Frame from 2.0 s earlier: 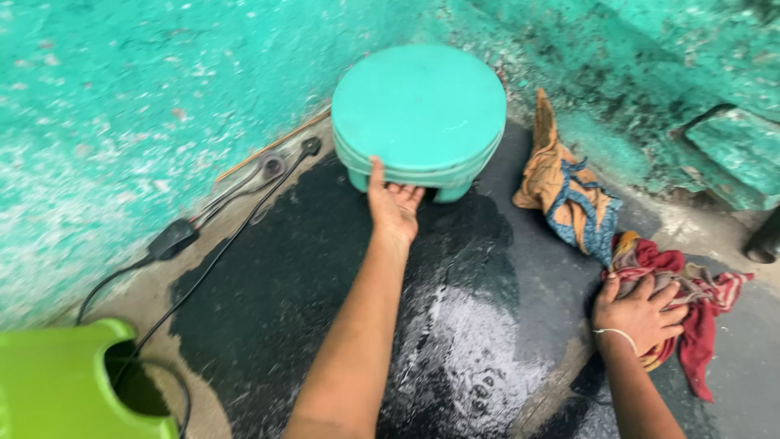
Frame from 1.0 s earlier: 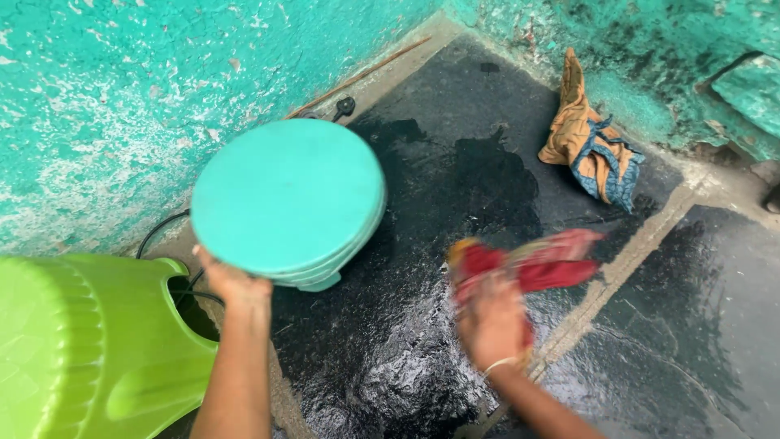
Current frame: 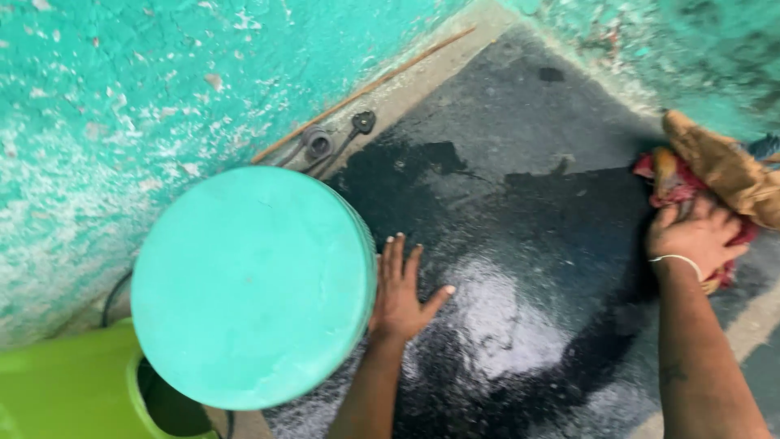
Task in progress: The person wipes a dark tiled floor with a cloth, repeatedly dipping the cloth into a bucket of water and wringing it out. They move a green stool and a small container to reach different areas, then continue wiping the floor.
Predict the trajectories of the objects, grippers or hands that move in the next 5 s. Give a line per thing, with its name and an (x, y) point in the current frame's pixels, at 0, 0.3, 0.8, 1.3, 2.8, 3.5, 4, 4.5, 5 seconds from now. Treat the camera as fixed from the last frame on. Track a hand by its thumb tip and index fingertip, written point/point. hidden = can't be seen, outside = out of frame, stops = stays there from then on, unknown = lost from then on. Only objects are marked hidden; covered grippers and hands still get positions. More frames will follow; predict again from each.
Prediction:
teal round plastic stool: (253, 287) (253, 287) (253, 287) (253, 287) (253, 287) (253, 287) (259, 266) (158, 279) (122, 311)
red patterned wiping cloth: (689, 207) (612, 179) (394, 173) (523, 50) (439, 191) (602, 295) (414, 372) (391, 320) (371, 276)
left hand: (449, 287)/(415, 243) (453, 284)/(417, 243) (453, 288)/(418, 246) (450, 291)/(426, 265) (452, 288)/(415, 239) (387, 337)/(383, 321) (208, 367)/(236, 333) (70, 427)/(83, 381) outside/(45, 407)
right hand: (665, 210)/(708, 194) (567, 172)/(612, 156) (392, 187)/(381, 157) (503, 61)/(517, 36) (447, 226)/(446, 193) (587, 342)/(600, 310) (442, 428)/(425, 391) unknown

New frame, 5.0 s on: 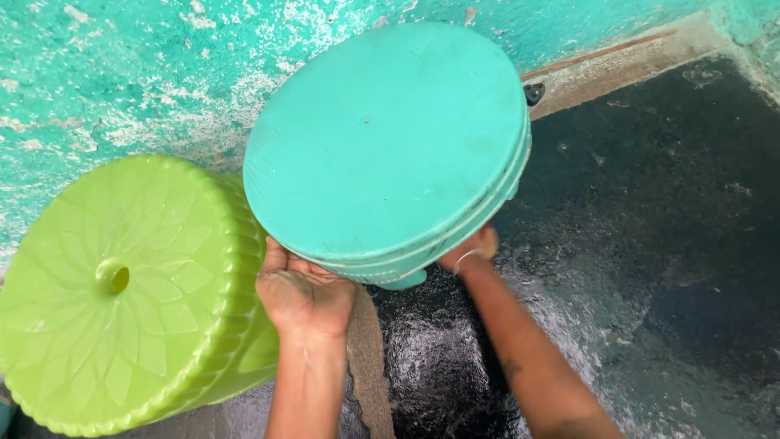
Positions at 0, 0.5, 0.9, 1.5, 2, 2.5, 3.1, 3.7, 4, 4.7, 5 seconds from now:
teal round plastic stool: (388, 154) (395, 170) (441, 181) (437, 165) (437, 165) (437, 165) (437, 165) (437, 165) (437, 165) (437, 165) hidden
red patterned wiping cloth: (484, 241) (428, 308) outside (627, 394) (634, 420) (651, 411) outside outside outside outside outside
tan cloth with blue trim: outside outside outside outside outside (690, 146) stops
left hand: (268, 244)/(289, 213) (307, 251)/(323, 232) (375, 256)/(399, 244) (527, 363)/(501, 319) (526, 422)/(512, 332) (533, 427)/(516, 334) (611, 375)/(602, 323) (605, 383)/(596, 319) (598, 378)/(593, 315) (608, 362)/(601, 315) outside
right hand: (419, 234)/(428, 206) (452, 343)/(434, 311) outside outside/(684, 435) outside outside/(660, 415) outside outside outside outside outside

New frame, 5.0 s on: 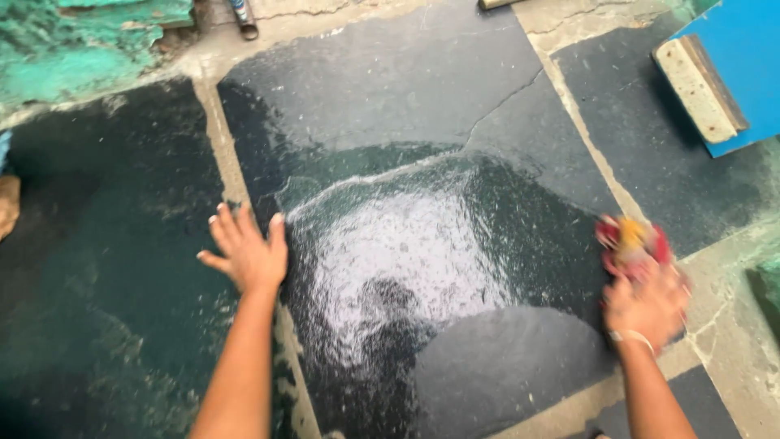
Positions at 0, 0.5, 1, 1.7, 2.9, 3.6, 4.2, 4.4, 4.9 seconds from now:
red patterned wiping cloth: (636, 259) (581, 166) (229, 138) (484, 24) (568, 96) (249, 145) (697, 324) (620, 361) (333, 413)
left hand: (276, 223)/(242, 211) (295, 195)/(251, 187) (304, 212)/(255, 197) (296, 204)/(250, 193) (297, 199)/(252, 189) (306, 206)/(248, 186) (310, 204)/(255, 181) (323, 231)/(271, 196) (325, 307)/(300, 274)
right hand: (618, 279)/(652, 260) (547, 148)/(576, 144) (223, 152)/(211, 124) (474, 34)/(483, 12) (519, 85)/(545, 80) (261, 174)/(243, 142) (660, 341)/(682, 324) (583, 395)/(592, 373) outside

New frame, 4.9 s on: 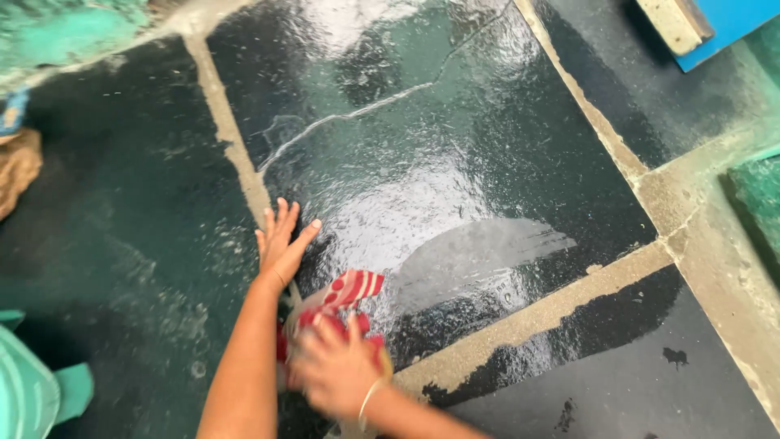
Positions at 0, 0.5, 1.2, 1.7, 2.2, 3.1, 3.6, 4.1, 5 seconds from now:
red patterned wiping cloth: (331, 327) (596, 217) (703, 114) (750, 102) (647, 89) outside (604, 174) (570, 97) (396, 406)
left hand: (318, 227)/(295, 205) (383, 239)/(359, 215) (487, 105)/(435, 94) (477, 110)/(428, 100) (474, 115)/(426, 108) (471, 121)/(426, 114) (477, 106)/(428, 96) (469, 119)/(430, 116) outside
right hand: (317, 390)/(302, 355) (579, 231)/(597, 210) (678, 113)/(711, 99) (723, 86)/(761, 73) (609, 65)/(643, 78) (540, 16)/outside (606, 203)/(593, 168) (567, 116)/(565, 84) (432, 394)/(401, 392)

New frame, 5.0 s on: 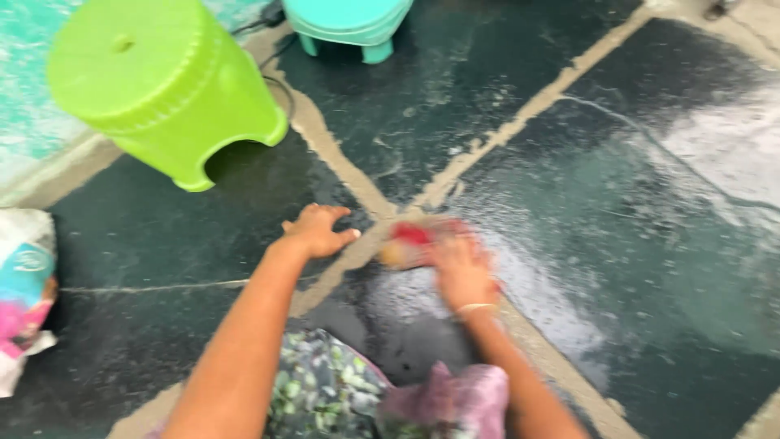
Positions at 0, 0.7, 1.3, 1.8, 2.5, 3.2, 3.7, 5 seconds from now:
red patterned wiping cloth: (429, 246) (552, 233) (527, 238) (350, 301) (530, 392) outside (238, 363) outside
left hand: (354, 237)/(344, 213) (334, 216)/(331, 189) (350, 216)/(341, 185) (349, 211)/(343, 181) (355, 251)/(359, 226) (364, 300)/(380, 257) (348, 303)/(365, 274) (448, 406)/(462, 342)
right hand: (444, 273)/(440, 247) (526, 266)/(541, 230) (482, 248)/(509, 229) (297, 320)/(310, 297) (507, 392)/(537, 384) (405, 429)/(433, 423) (204, 366)/(215, 342) outside

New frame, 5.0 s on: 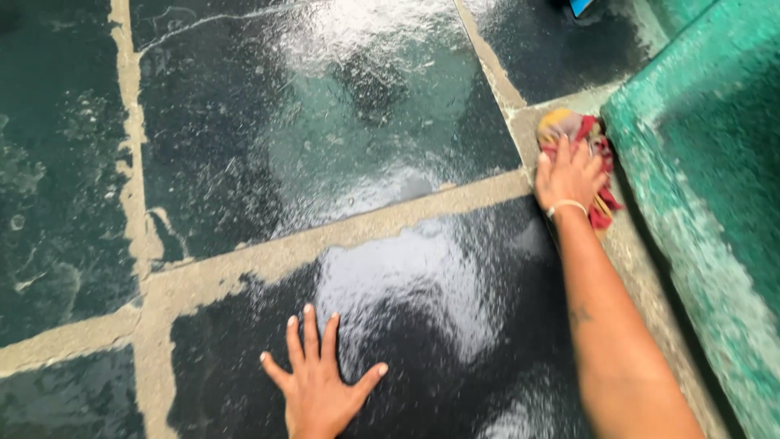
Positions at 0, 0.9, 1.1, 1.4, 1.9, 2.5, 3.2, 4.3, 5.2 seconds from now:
red patterned wiping cloth: (578, 159) (535, 247) (475, 328) outside outside (540, 245) outside outside outside
left hand: (382, 363)/(330, 311) (380, 360)/(329, 308) (372, 360)/(330, 314) (303, 406)/(305, 377) outside outside outside outside outside
right hand: (542, 160)/(565, 139) (501, 265)/(505, 231) (442, 358)/(440, 320) outside outside (492, 255)/(516, 219) outside outside outside

